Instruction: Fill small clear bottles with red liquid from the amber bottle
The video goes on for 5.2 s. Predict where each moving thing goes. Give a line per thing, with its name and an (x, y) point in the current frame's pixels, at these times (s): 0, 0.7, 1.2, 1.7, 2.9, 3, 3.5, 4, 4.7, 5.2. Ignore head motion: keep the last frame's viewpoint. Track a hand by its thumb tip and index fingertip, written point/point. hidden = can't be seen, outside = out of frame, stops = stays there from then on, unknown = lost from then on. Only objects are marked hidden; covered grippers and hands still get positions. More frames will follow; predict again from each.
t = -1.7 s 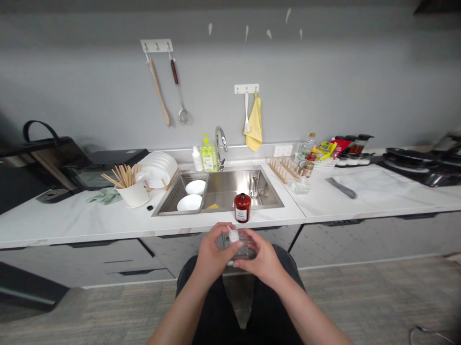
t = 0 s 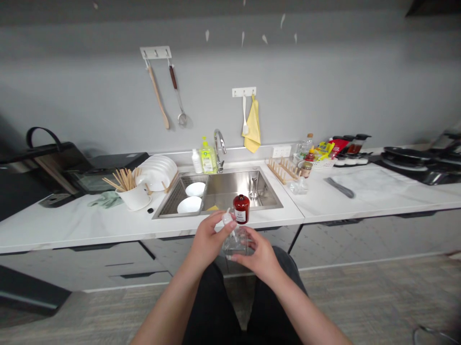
clear square bottle: (237, 241) (238, 246) (236, 245) (233, 248) (230, 248) (231, 248) (229, 249) (231, 249) (232, 250) (225, 247)
white pump cap with tube: (226, 219) (224, 223) (223, 228) (218, 230) (129, 224) (131, 223) (139, 220) stops
left hand: (236, 222)/(236, 221) (229, 225)/(229, 217) (226, 233)/(230, 219) (221, 236)/(218, 224) (131, 222)/(128, 224) (132, 222)/(129, 224) (140, 220)/(135, 223) (138, 220)/(133, 221) (137, 224)/(127, 219) (225, 263)/(216, 236)
right hand: (230, 257)/(238, 229) (231, 261)/(237, 233) (231, 262)/(238, 234) (229, 263)/(236, 235) (227, 262)/(233, 237) (227, 262)/(233, 237) (225, 263)/(230, 237) (227, 263)/(232, 238) (227, 264)/(233, 237) (220, 263)/(226, 235)

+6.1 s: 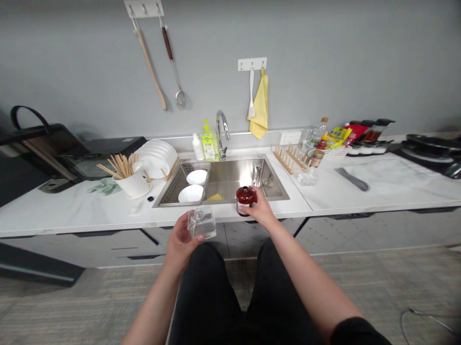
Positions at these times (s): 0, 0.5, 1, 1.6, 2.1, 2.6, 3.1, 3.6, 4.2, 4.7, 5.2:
clear square bottle: (202, 224) (219, 178) (224, 164) (225, 168) stops
amber bottle with white label: (246, 200) (250, 171) (241, 168) (241, 170) (240, 170) (240, 171) stops
left hand: (204, 233)/(193, 213) (221, 186)/(215, 173) (226, 170)/(220, 162) (226, 173)/(222, 163) (227, 174)/(224, 162) (227, 174)/(224, 163) (227, 173)/(224, 163) (226, 172)/(221, 161) stops
right hand: (238, 208)/(248, 186) (247, 177)/(249, 162) (237, 176)/(239, 164) (239, 177)/(239, 166) (238, 177)/(238, 166) (238, 179)/(236, 167) stops

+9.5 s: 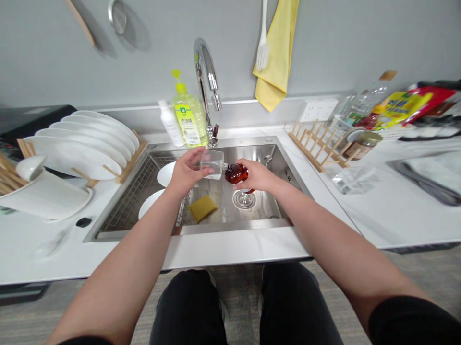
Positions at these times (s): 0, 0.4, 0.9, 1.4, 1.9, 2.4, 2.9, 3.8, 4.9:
left hand: (215, 173)/(205, 149) (214, 174)/(205, 149) (215, 174)/(205, 147) (215, 173)/(206, 146) (215, 174)/(206, 147) (216, 174)/(207, 147) (216, 174)/(207, 146) (217, 169)/(209, 142) (219, 164)/(211, 137)

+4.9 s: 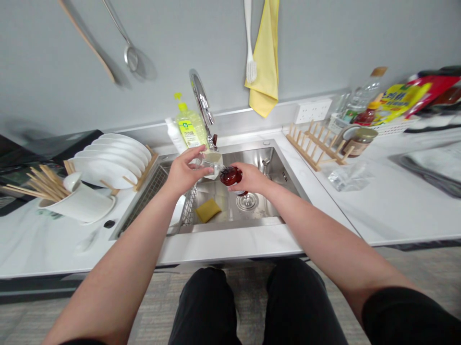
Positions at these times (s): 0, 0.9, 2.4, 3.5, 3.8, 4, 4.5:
clear square bottle: (210, 165) (213, 160) (216, 155) (217, 153) (217, 152) (218, 151) (219, 148)
left hand: (214, 170)/(207, 147) (217, 166)/(210, 143) (221, 162)/(215, 137) (223, 161)/(217, 134) (224, 160)/(218, 133) (224, 160)/(219, 133) (226, 158)/(222, 132)
right hand: (229, 190)/(228, 173) (228, 188)/(228, 170) (227, 186)/(228, 168) (227, 185)/(228, 166) stops

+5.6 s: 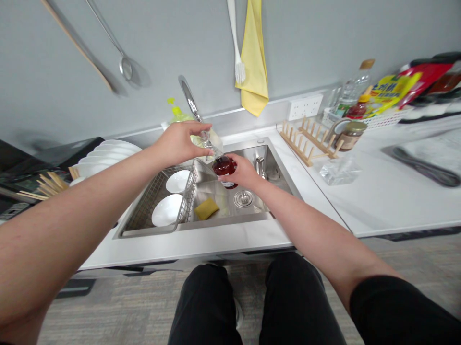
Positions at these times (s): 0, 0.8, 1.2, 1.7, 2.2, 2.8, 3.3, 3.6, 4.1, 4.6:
clear square bottle: (210, 144) (211, 142) (211, 141) (211, 141) (212, 141) (201, 157) (189, 181) (187, 199) stops
amber bottle with white label: (225, 170) (226, 169) (225, 170) (225, 169) (225, 169) (224, 172) (225, 171) (237, 169) (276, 232) (279, 232)
left hand: (216, 154)/(213, 128) (216, 154)/(214, 128) (216, 154)/(215, 129) (217, 154)/(215, 129) (218, 153)/(215, 129) (204, 162)/(191, 142) (189, 189)/(179, 183) (186, 207)/(174, 196) (183, 212)/(175, 203) (185, 211)/(178, 201)
right hand: (219, 180)/(220, 160) (218, 180)/(221, 160) (218, 180)/(221, 160) (218, 180)/(221, 159) (218, 179)/(221, 159) (218, 183)/(219, 162) (219, 180)/(222, 158) (228, 180)/(234, 149) (269, 250)/(272, 206) (272, 252)/(273, 208)

